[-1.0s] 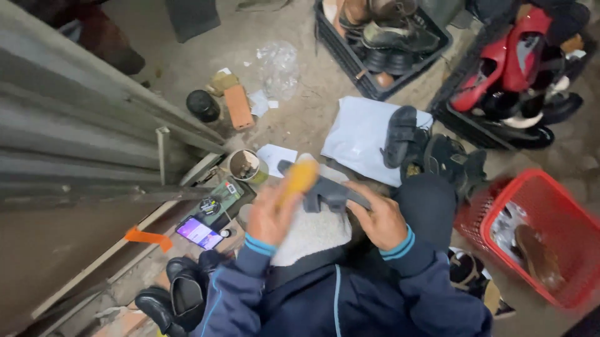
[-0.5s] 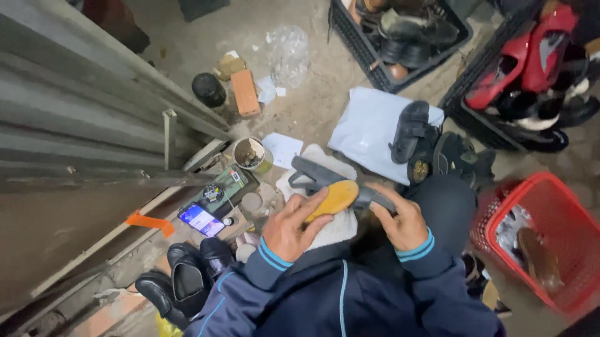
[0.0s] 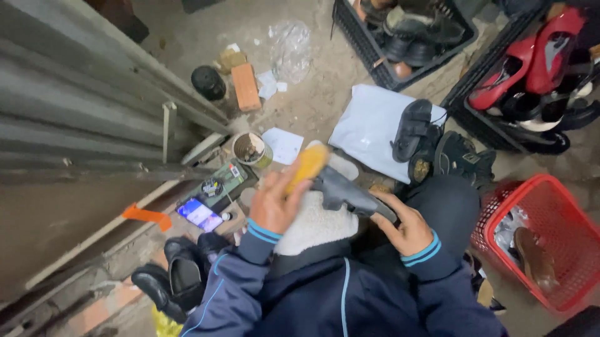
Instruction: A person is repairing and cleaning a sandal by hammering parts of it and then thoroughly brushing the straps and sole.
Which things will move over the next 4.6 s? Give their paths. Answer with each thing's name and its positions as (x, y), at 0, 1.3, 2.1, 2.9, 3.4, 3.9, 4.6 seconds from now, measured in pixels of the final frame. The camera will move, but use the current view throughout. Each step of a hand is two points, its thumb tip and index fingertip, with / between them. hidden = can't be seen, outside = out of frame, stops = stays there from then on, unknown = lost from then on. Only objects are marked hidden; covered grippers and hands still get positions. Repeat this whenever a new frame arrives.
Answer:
yellow wooden shoe brush: (306, 168) (317, 173) (296, 166) (302, 166) (344, 202) (352, 212) (327, 187)
black strapped sandal: (345, 192) (333, 188) (318, 179) (335, 183) (366, 204) (346, 185) (370, 199)
left hand: (307, 185)/(299, 165) (321, 193)/(305, 171) (297, 180)/(288, 165) (303, 190)/(290, 164) (343, 232)/(329, 194) (334, 236)/(338, 213) (319, 206)/(319, 185)
right hand: (375, 216)/(371, 195) (326, 192)/(332, 169) (324, 184)/(323, 171) (337, 185)/(338, 167) (361, 212)/(366, 183) (372, 222)/(381, 196) (384, 215)/(392, 196)

